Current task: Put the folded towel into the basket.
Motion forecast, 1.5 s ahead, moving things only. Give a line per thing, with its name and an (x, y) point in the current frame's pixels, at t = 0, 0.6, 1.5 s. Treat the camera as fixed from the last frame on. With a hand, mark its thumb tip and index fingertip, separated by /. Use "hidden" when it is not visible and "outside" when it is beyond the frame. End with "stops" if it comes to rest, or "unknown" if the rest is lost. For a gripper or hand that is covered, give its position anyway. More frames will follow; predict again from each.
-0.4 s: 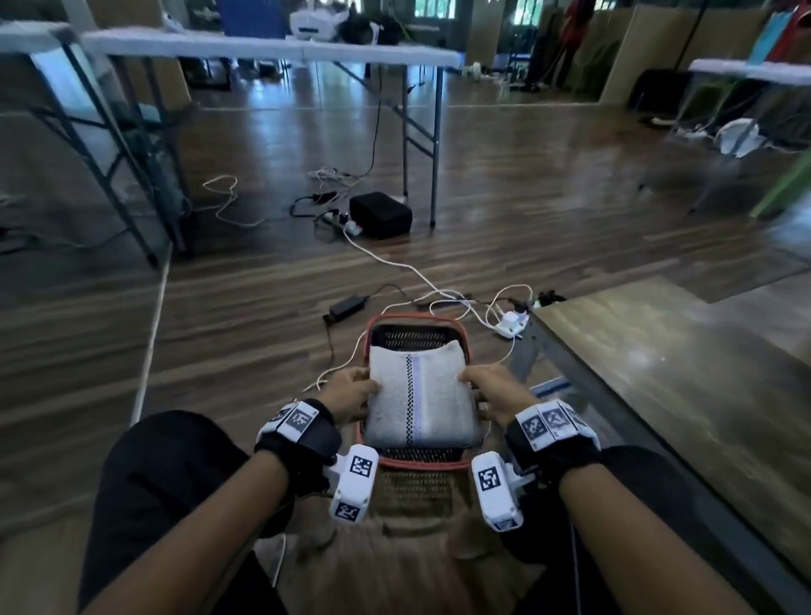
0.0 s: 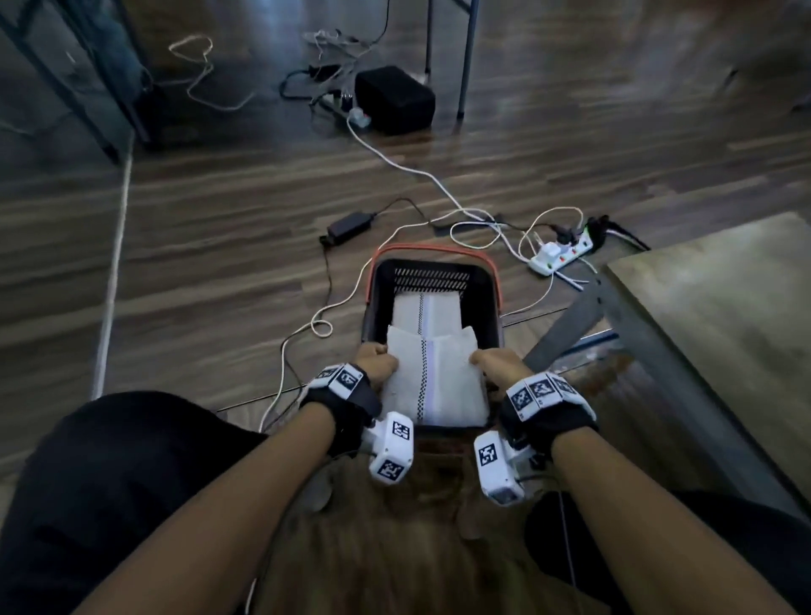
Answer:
folded white towel with checkered stripe: (435, 377) (430, 311) (428, 313)
left hand: (395, 370)/(403, 372) (402, 301)/(409, 305) (401, 304)/(387, 290)
right hand: (469, 362)/(469, 368) (458, 301)/(458, 309) (458, 301)/(465, 294)

